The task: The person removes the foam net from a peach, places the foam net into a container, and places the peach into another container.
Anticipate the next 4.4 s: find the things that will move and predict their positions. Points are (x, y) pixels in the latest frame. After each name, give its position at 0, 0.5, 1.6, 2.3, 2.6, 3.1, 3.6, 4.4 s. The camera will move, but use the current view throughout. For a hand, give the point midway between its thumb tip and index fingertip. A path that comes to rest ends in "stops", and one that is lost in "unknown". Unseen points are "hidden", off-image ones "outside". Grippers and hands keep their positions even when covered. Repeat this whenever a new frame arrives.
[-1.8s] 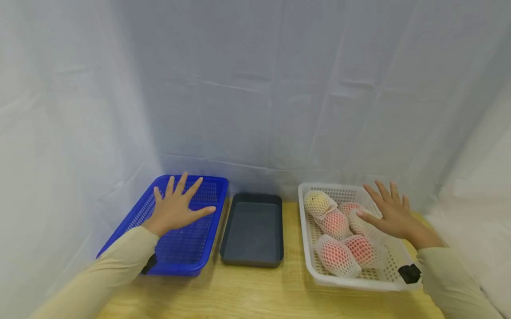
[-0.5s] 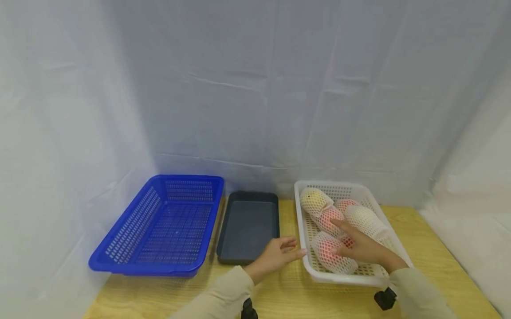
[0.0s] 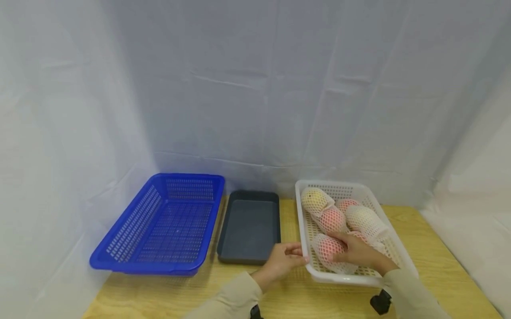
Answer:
pink peach: (331, 251) (328, 253) (334, 238) (312, 231) (298, 234) (283, 234) (269, 241) (257, 277)
white foam net: (331, 252) (328, 253) (333, 239) (310, 230) (296, 233) (281, 233) (268, 241) (259, 277)
left hand: (298, 249) (299, 250) (298, 250) (287, 231) (284, 229) (271, 229) (256, 237) (242, 269)
right hand: (318, 241) (314, 247) (320, 232) (299, 225) (286, 229) (275, 229) (265, 235) (255, 271)

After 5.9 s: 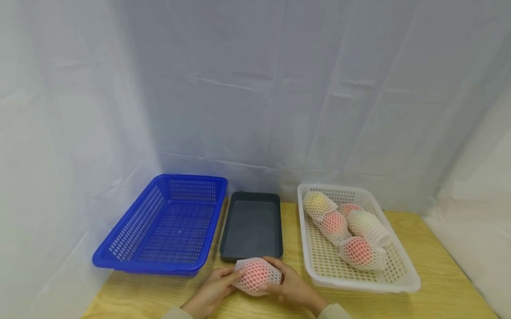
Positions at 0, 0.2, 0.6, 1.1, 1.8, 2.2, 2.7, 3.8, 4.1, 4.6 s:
left hand: (239, 266) (237, 267) (229, 257) (232, 251) (212, 226) (191, 221) (187, 220) (225, 237) (235, 249) (238, 262)
right hand: (256, 266) (258, 265) (260, 264) (262, 255) (291, 233) (310, 228) (314, 228) (284, 236) (272, 242) (257, 260)

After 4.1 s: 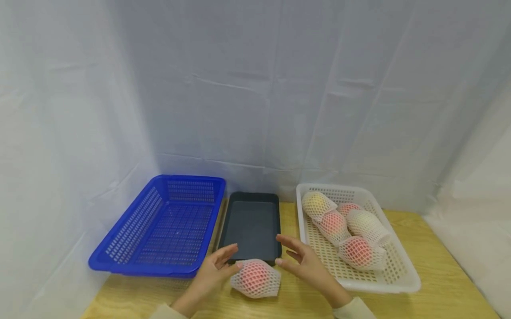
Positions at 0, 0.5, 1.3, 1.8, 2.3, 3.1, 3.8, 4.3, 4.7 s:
pink peach: (255, 277) (254, 277) (255, 278) (257, 258) (262, 241) (269, 234) (270, 236) (266, 235) (260, 238)
white foam net: (255, 278) (255, 278) (255, 278) (257, 258) (261, 241) (268, 234) (272, 235) (270, 236) (266, 239)
left hand: (233, 251) (237, 264) (239, 265) (239, 246) (244, 230) (234, 220) (245, 231) (246, 232) (248, 236)
right hand: (271, 243) (255, 261) (249, 273) (252, 251) (258, 234) (264, 228) stops

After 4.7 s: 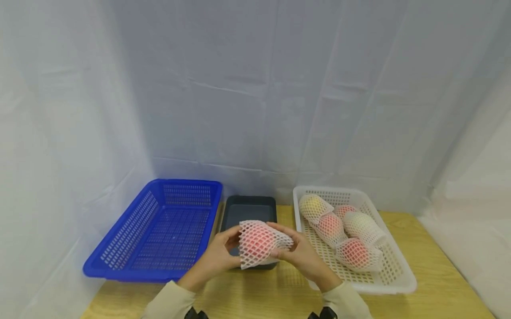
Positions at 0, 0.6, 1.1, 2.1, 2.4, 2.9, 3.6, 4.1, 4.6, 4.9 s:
pink peach: (258, 241) (250, 239) (231, 234) (159, 235) (150, 241) stops
white foam net: (263, 242) (255, 241) (252, 234) (242, 237) (238, 243) (239, 248) stops
left hand: (245, 239) (237, 237) (222, 231) (154, 229) (143, 234) (144, 240) (143, 239) (146, 236) stops
right hand: (263, 233) (267, 231) (266, 224) (253, 228) (248, 234) (249, 240) (249, 242) (241, 237) (232, 248) (233, 249)

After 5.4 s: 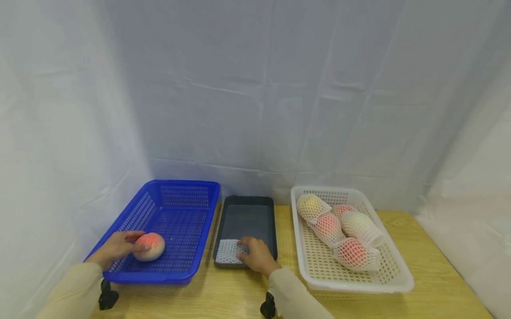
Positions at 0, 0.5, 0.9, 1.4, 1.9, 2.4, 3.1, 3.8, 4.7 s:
pale peach wrapped in foam net: (361, 228) (361, 228) (361, 228) (361, 228) (361, 228) (361, 228) (361, 228) (352, 224) (354, 218)
left hand: (145, 236) (156, 223) (184, 218) (216, 223) (256, 239) (285, 258) (294, 264) stops
right hand: (231, 246) (232, 232) (250, 218) (288, 213) (321, 218) (343, 218) (343, 215) (341, 219) (345, 214)

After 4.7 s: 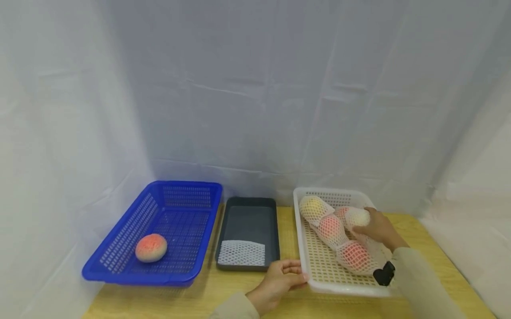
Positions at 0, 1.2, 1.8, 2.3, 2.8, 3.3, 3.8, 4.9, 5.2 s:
pale peach wrapped in foam net: (358, 220) (323, 216) (294, 229) (271, 244) (263, 254) (257, 264) (257, 282) stops
left hand: (298, 267) (291, 260) (272, 233) (264, 235) (255, 245) (243, 254) (242, 276) stops
right hand: (348, 216) (314, 212) (284, 225) (263, 240) (258, 248) (255, 257) (254, 273) stops

